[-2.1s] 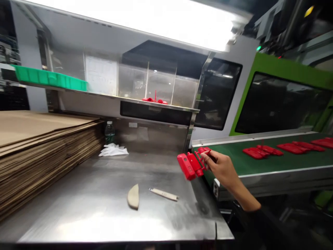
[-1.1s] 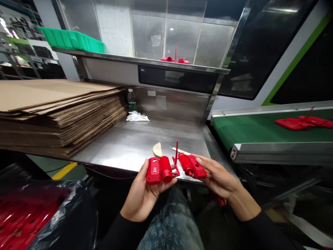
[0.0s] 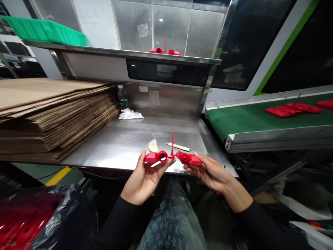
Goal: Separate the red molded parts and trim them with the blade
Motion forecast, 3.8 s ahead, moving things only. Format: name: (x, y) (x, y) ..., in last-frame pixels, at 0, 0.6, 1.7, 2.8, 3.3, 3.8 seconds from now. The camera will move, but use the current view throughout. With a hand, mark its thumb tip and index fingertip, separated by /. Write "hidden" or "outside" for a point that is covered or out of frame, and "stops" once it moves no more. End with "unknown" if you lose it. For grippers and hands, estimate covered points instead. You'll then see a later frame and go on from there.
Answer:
red molded plastic part: (156, 158) (166, 177) (144, 176) hidden hidden (122, 210)
red molded plastic part: (189, 159) (193, 164) (185, 159) (181, 158) stops
red plastic sprue: (172, 149) (193, 173) (160, 173) hidden hidden hidden
trimming blade with pale handle: (178, 147) (178, 147) (178, 147) (178, 147) (178, 147) (172, 135)
left hand: (147, 150)/(161, 152) (155, 172)/(169, 160) (144, 170)/(151, 168) unknown
right hand: (194, 153)/(187, 156) (198, 162)/(192, 150) (187, 155)/(187, 148) unknown

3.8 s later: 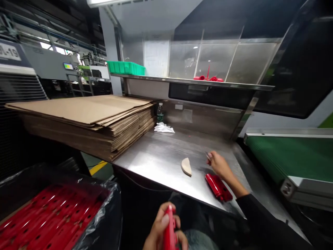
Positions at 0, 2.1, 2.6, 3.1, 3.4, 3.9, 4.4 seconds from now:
red molded plastic part: (170, 231) (209, 231) (209, 229) (200, 222) (194, 216) (185, 215) (189, 225)
trimming blade with pale handle: (209, 157) hidden hidden hidden (223, 218) outside (233, 183)
left hand: (168, 207)/(174, 206) (206, 202)/(206, 192) (211, 204)/(206, 194) (197, 194)/(203, 194) (191, 190)/(200, 191) (185, 193)/(187, 192) (188, 198)/(195, 198)

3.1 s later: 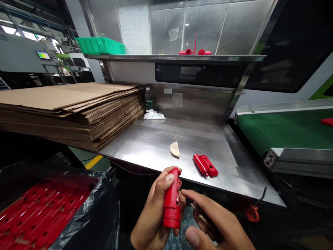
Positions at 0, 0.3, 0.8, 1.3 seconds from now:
red molded plastic part: (172, 198) (168, 193) (162, 193) (165, 202)
trimming blade with pale handle: hidden (202, 192) (228, 217) (219, 160)
left hand: (171, 172)/(180, 172) (167, 170)/(177, 170) (162, 173)/(167, 172) (166, 178)/(175, 177)

